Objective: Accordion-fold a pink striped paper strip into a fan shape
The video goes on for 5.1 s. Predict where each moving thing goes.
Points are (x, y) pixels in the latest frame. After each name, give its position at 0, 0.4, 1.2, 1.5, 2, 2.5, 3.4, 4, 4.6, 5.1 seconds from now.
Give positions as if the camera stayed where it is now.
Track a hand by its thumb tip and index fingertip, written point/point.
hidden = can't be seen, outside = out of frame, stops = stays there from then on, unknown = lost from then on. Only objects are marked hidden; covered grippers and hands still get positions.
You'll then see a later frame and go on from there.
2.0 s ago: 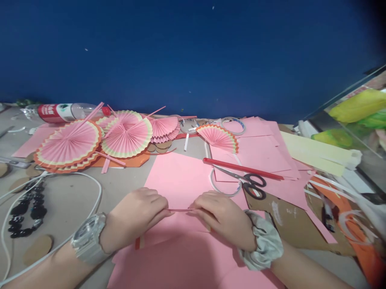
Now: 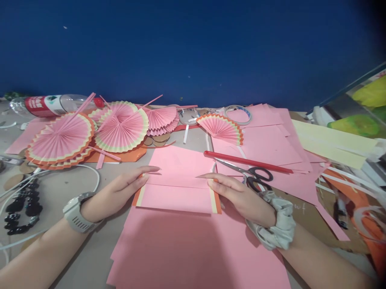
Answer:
pink paper strip with orange and yellow striped edges: (178, 194) (176, 196) (177, 189) (176, 188) (177, 180) (178, 178) (177, 190) (176, 206) (179, 195) (175, 196)
left hand: (147, 179)/(157, 171) (152, 190)/(152, 179) (149, 179)/(151, 172) (150, 188)/(147, 175) (160, 195)/(163, 182) (162, 199)/(167, 187) (157, 193)/(160, 193) (159, 210)/(159, 192) (158, 193)/(161, 172) (165, 197)/(172, 174)
right hand: (208, 182)/(197, 180) (203, 190)/(198, 175) unknown

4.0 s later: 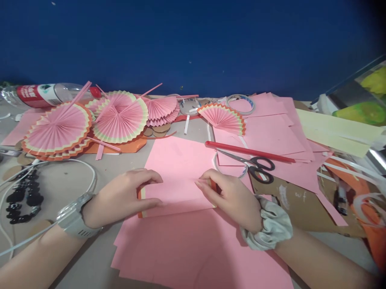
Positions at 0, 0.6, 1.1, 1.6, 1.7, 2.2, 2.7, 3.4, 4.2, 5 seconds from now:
pink paper strip with orange and yellow striped edges: (178, 195) (181, 184) (177, 185) (179, 192) (179, 196) (181, 201) stops
left hand: (161, 199)/(160, 182) (160, 183)/(162, 162) (166, 187)/(173, 164) (171, 195)/(170, 167) (171, 197)/(169, 169) (171, 197)/(170, 178) (169, 194)/(166, 184) (166, 191)/(163, 193) (168, 197)/(171, 186) (155, 192)/(170, 194)
right hand: (200, 182)/(205, 189) (206, 177)/(204, 176) (182, 219)/(174, 188) (193, 191)/(190, 168) (192, 195)/(188, 173) (190, 200)/(201, 186) (194, 196)/(195, 194) (192, 196)/(197, 183) (194, 194)/(196, 188) (205, 200)/(194, 193)

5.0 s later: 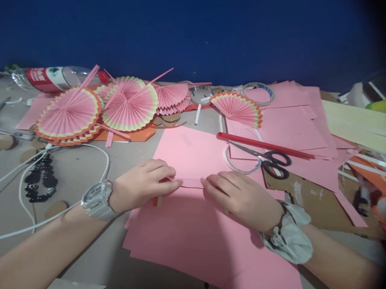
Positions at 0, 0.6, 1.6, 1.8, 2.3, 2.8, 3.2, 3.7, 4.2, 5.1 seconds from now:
left hand: (164, 180)/(179, 183) (165, 183)/(179, 183) (156, 185)/(165, 176) (150, 179)/(157, 179) (186, 235)/(196, 191) (171, 222)/(177, 184) (195, 232)/(198, 187) (190, 231)/(195, 185) (178, 226)/(182, 185) (154, 221)/(162, 184)
right hand: (215, 191)/(203, 183) (219, 195)/(203, 183) (225, 195)/(203, 183) (225, 194)/(203, 183) (225, 195)/(203, 183) (226, 195)/(203, 185) (225, 196)/(204, 183) (227, 195)/(204, 183) (228, 195)/(205, 183) (204, 193)/(184, 181)

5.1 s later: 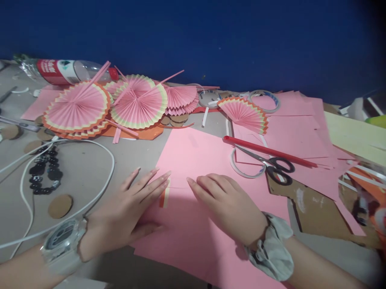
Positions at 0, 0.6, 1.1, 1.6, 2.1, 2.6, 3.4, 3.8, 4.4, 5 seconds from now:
pink paper strip with orange and yellow striped edges: (197, 195) (198, 194) (201, 197) (206, 198) (204, 197) (205, 197) (205, 199) stops
left hand: (159, 219)/(169, 183) (162, 200)/(169, 178) (163, 179)/(167, 181) (169, 184)/(172, 185) (163, 214)/(171, 196) (169, 230)/(172, 204) (169, 231)/(173, 198) (167, 229)/(172, 199) (170, 233)/(173, 200) (169, 233)/(171, 203)
right hand: (210, 195)/(190, 181) (205, 194)/(189, 181) (202, 187)/(193, 178) (189, 186)/(181, 186) (181, 181)/(179, 182) (180, 188)/(178, 192) (192, 202)/(177, 192) (189, 203)/(177, 192) (190, 202)/(179, 191) (188, 192)/(188, 197)

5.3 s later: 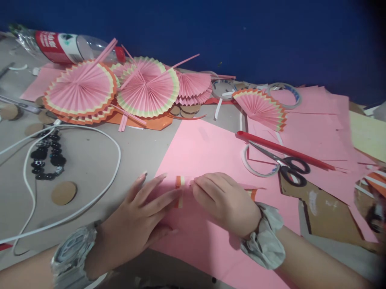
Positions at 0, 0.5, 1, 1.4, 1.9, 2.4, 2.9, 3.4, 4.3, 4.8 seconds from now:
left hand: (173, 225)/(178, 202) (177, 235)/(184, 191) (177, 236)/(184, 190) (176, 235)/(183, 192) (174, 231)/(182, 189) (187, 224)/(190, 183) (180, 224)/(191, 182) (174, 223)/(187, 183) (189, 224)/(193, 176) (194, 232)/(196, 179)
right hand: (199, 188)/(195, 192) (200, 189)/(195, 194) (199, 188)/(198, 195) (217, 199)/(199, 185) (230, 206)/(204, 185) (230, 207)/(205, 187) (231, 208)/(204, 187) (220, 206)/(202, 181) (213, 199)/(197, 177) (215, 200)/(199, 175)

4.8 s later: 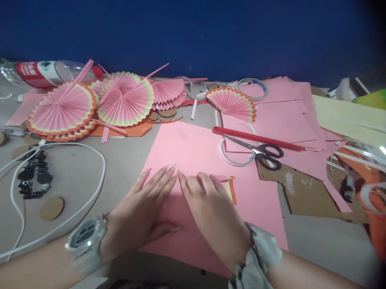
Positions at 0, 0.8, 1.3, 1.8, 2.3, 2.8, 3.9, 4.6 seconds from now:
pink paper strip with orange and yellow striped edges: (197, 192) (196, 191) (194, 190) (194, 190) (195, 191) (196, 191) (196, 191) (193, 185)
left hand: (180, 228)/(178, 178) (180, 225)/(176, 178) (190, 221)/(187, 174) (205, 223)/(209, 177) (207, 225)/(209, 178) (204, 223)/(212, 181) (185, 229)/(197, 184) (176, 198)/(184, 165)
right hand: (197, 194)/(181, 173) (215, 203)/(206, 179) (220, 204)/(206, 181) (233, 201)/(219, 178) (237, 201)/(222, 180) (239, 199)/(222, 180) (238, 203)/(225, 179) (220, 189)/(213, 167)

